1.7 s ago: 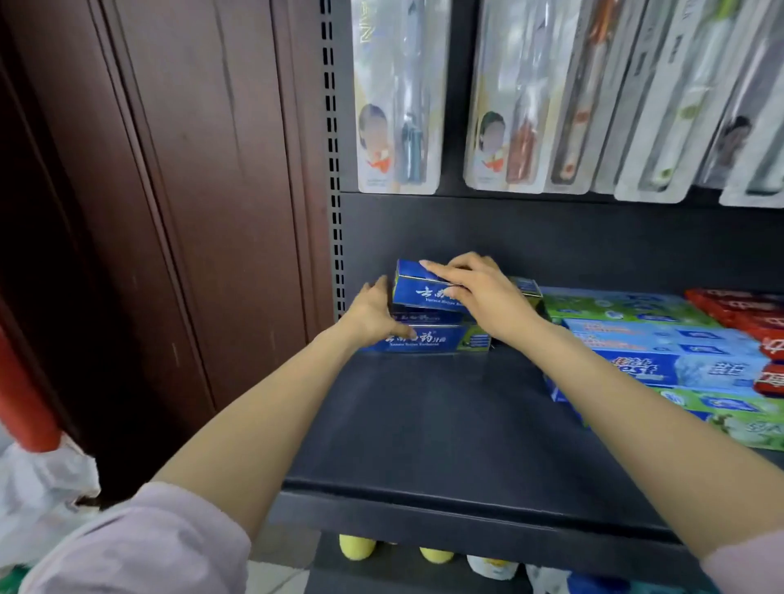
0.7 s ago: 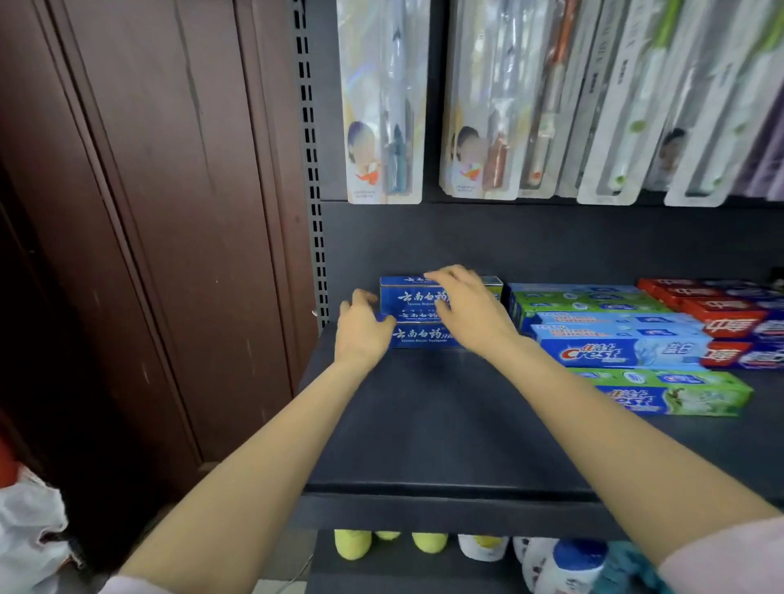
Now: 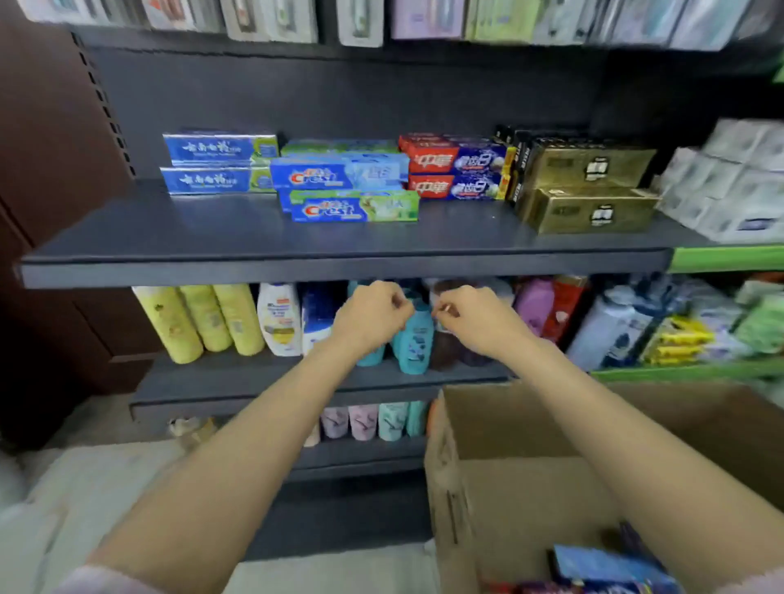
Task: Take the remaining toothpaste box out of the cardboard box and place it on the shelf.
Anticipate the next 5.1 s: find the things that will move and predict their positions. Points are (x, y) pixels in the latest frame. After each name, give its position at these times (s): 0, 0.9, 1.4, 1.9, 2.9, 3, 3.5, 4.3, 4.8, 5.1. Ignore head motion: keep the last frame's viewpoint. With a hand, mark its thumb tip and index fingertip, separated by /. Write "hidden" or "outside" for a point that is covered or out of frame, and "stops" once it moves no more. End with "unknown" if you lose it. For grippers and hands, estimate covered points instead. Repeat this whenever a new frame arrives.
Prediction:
dark blue Yunnan Baiyao toothpaste box: hidden (672, 546) (638, 486) (625, 484) (532, 413) (490, 394) (271, 294) (155, 168) (169, 175) (168, 150)
dark blue Yunnan Baiyao toothpaste box: hidden (720, 554) (720, 554) (711, 528) (603, 396) (560, 385) (335, 268) (160, 114) (203, 138) (173, 120)
left hand: (407, 307)/(404, 321) (602, 508)/(583, 506) (640, 488)/(634, 489) (596, 463)/(588, 465) (508, 334)/(525, 355) (470, 307)/(484, 334) (263, 207)/(259, 222) (111, 101)/(113, 127) (127, 129)/(137, 139) (126, 119)/(143, 126)
right hand: (442, 311)/(434, 324) (693, 580)/(645, 531) (646, 513)/(626, 487) (645, 488)/(618, 465) (564, 347)/(551, 311) (521, 331)/(511, 295) (323, 217)/(316, 223) (168, 118)/(162, 96) (205, 145)/(192, 132) (157, 152)/(161, 136)

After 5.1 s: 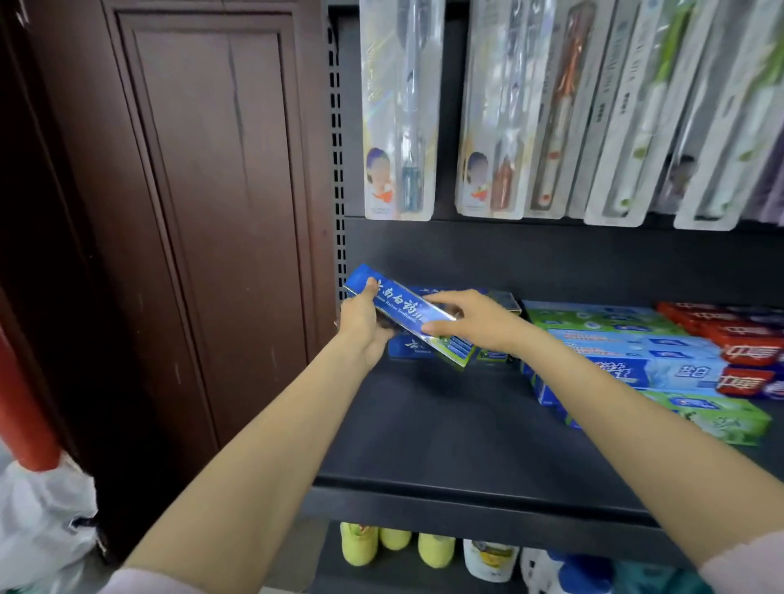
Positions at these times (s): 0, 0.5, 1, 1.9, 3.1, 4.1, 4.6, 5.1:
dark blue Yunnan Baiyao toothpaste box: (410, 316) (456, 318) stops
left hand: (378, 284)/(391, 290) (410, 364)/(401, 332) (428, 352)/(424, 341) outside outside outside outside outside
right hand: (417, 328)/(412, 304) (479, 356)/(458, 332) (484, 353)/(474, 338) outside outside outside outside outside

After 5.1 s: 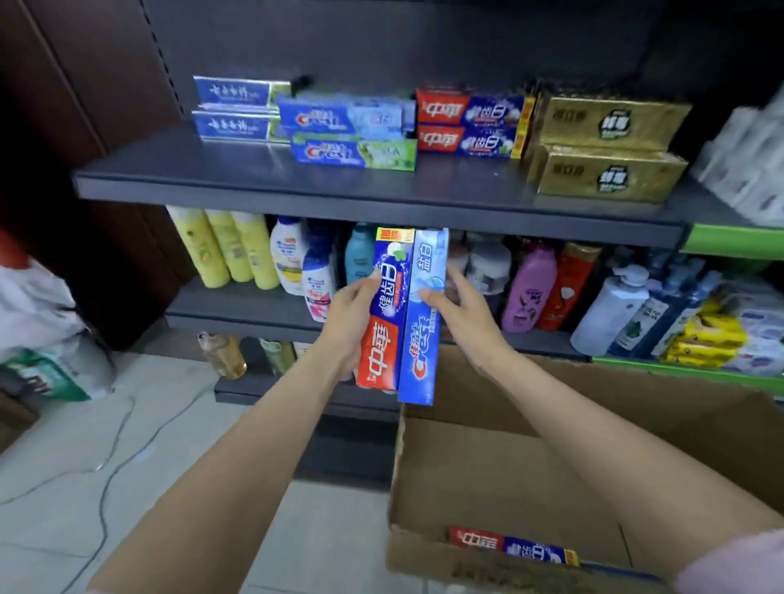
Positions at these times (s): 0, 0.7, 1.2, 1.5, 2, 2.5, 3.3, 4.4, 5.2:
light blue Crest toothpaste box: (423, 316) (305, 137) (344, 90) (348, 105) (345, 115) stops
red and blue Zhonghua toothpaste box: (385, 309) (282, 130) (300, 98) (313, 123) (245, 110) (232, 98) (397, 79) (478, 114) (478, 114)
left hand: (383, 276)/(394, 293) (308, 105)/(269, 106) (332, 82)/(295, 62) (330, 78)/(302, 82) (268, 108)/(263, 73) (192, 95)/(197, 68) (345, 47)/(353, 28) (435, 185)/(438, 186) (505, 443)/(494, 444)
right hand: (422, 292)/(422, 272) (329, 120)/(365, 87) (353, 100)/(395, 71) (366, 122)/(367, 105) (269, 87)/(264, 59) (238, 87)/(238, 63) (380, 76)/(387, 33) (472, 197)/(459, 192) (565, 466)/(560, 459)

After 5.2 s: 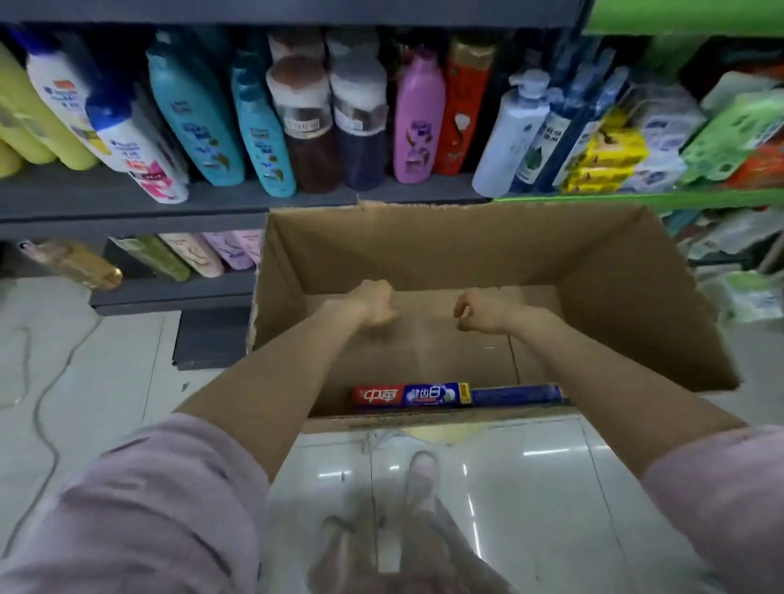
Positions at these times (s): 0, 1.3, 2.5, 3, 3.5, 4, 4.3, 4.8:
red and blue Zhonghua toothpaste box: (412, 394) (397, 339) outside outside outside outside outside outside
dark blue Yunnan Baiyao toothpaste box: (517, 394) (494, 364) outside outside outside outside stops
left hand: (398, 312)/(390, 315) (403, 351)/(388, 325) outside outside outside outside outside outside
right hand: (458, 322)/(456, 316) (469, 362)/(463, 322) outside outside outside outside outside outside

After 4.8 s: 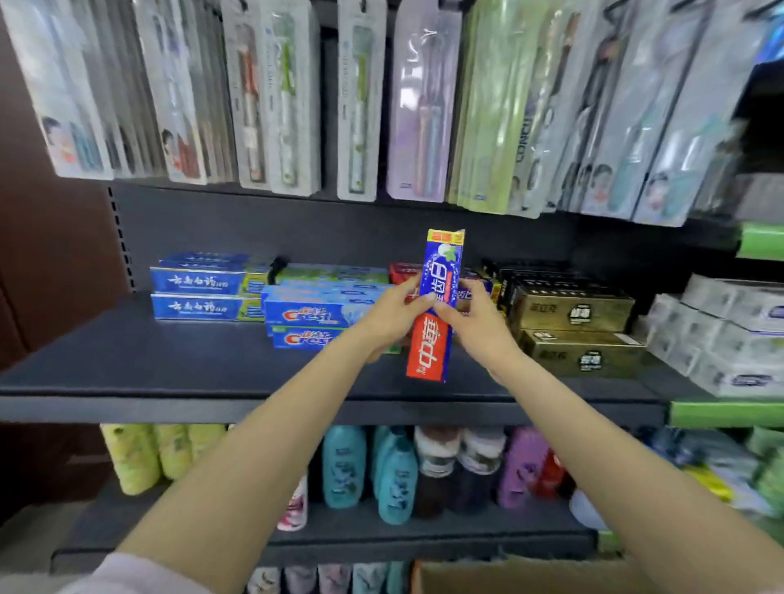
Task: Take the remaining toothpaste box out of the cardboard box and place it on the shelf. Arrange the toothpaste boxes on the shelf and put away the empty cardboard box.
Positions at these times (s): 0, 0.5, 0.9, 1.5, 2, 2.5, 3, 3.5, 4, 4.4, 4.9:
red and blue Zhonghua toothpaste box: (435, 305) (465, 289) (456, 302) stops
gold toothpaste box: (576, 311) (576, 311) (576, 311) (576, 311) (581, 311) (582, 312) (568, 311) (550, 310) (574, 310) (571, 310) (566, 311)
gold toothpaste box: (586, 356) (586, 356) (586, 356) (586, 356) (586, 356) (586, 356) (586, 356) (586, 356) (582, 356) (574, 357) (567, 358)
left hand: (435, 299)/(434, 279) (469, 287)/(470, 267) (451, 299)/(452, 273) (415, 304)/(424, 276) (497, 303)/(498, 276) (561, 311)/(549, 291) (542, 283)/(520, 285) (522, 271)/(510, 273) (519, 286)/(515, 296) (523, 311)/(526, 322) (531, 328)/(524, 324)
right hand: (431, 302)/(452, 280) (494, 303)/(483, 267) (476, 313)/(473, 282) (467, 323)/(465, 280) (534, 296)/(538, 265) (580, 307)/(578, 286) (572, 314)/(573, 283) (558, 314)/(554, 269) (566, 331)/(572, 274) (565, 350)/(573, 279) (573, 347)/(607, 278)

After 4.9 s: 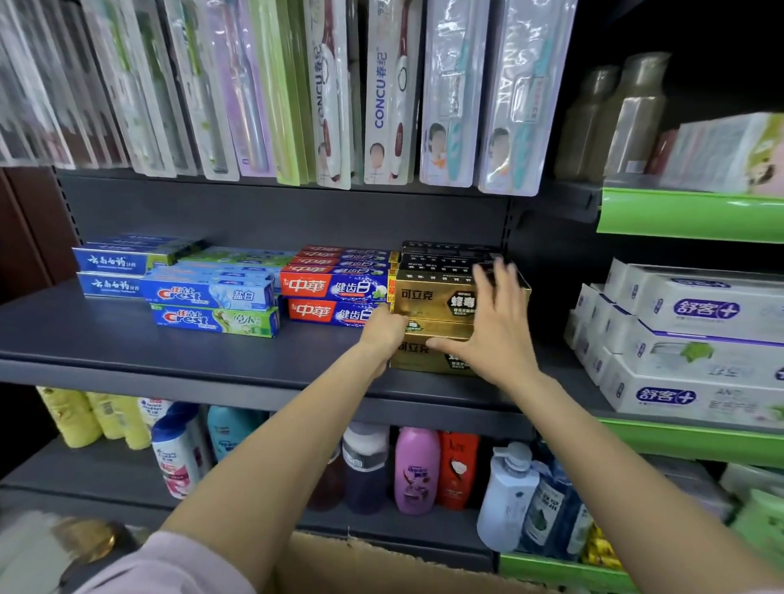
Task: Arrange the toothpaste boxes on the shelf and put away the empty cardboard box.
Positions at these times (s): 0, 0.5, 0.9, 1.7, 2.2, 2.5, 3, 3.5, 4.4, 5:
gold toothpaste box: (451, 353) (456, 351) (454, 351) (455, 351) (475, 353) stops
left hand: (403, 317)/(406, 312) (407, 320)/(410, 317) (412, 317)/(400, 307) (377, 302)/(366, 290) (299, 302)/(312, 245) (295, 291)/(312, 253) (303, 297)/(317, 258) (312, 290)/(293, 240) (313, 280)/(309, 268) (297, 246)/(307, 250)
right hand: (426, 338)/(480, 262) (463, 342)/(532, 269) (461, 344)/(519, 273) (435, 332)/(446, 269) (353, 307)/(350, 251) (362, 302)/(359, 252) (356, 304)/(352, 251) (346, 301)/(348, 251) (345, 298)/(355, 251) (331, 304)/(344, 242)

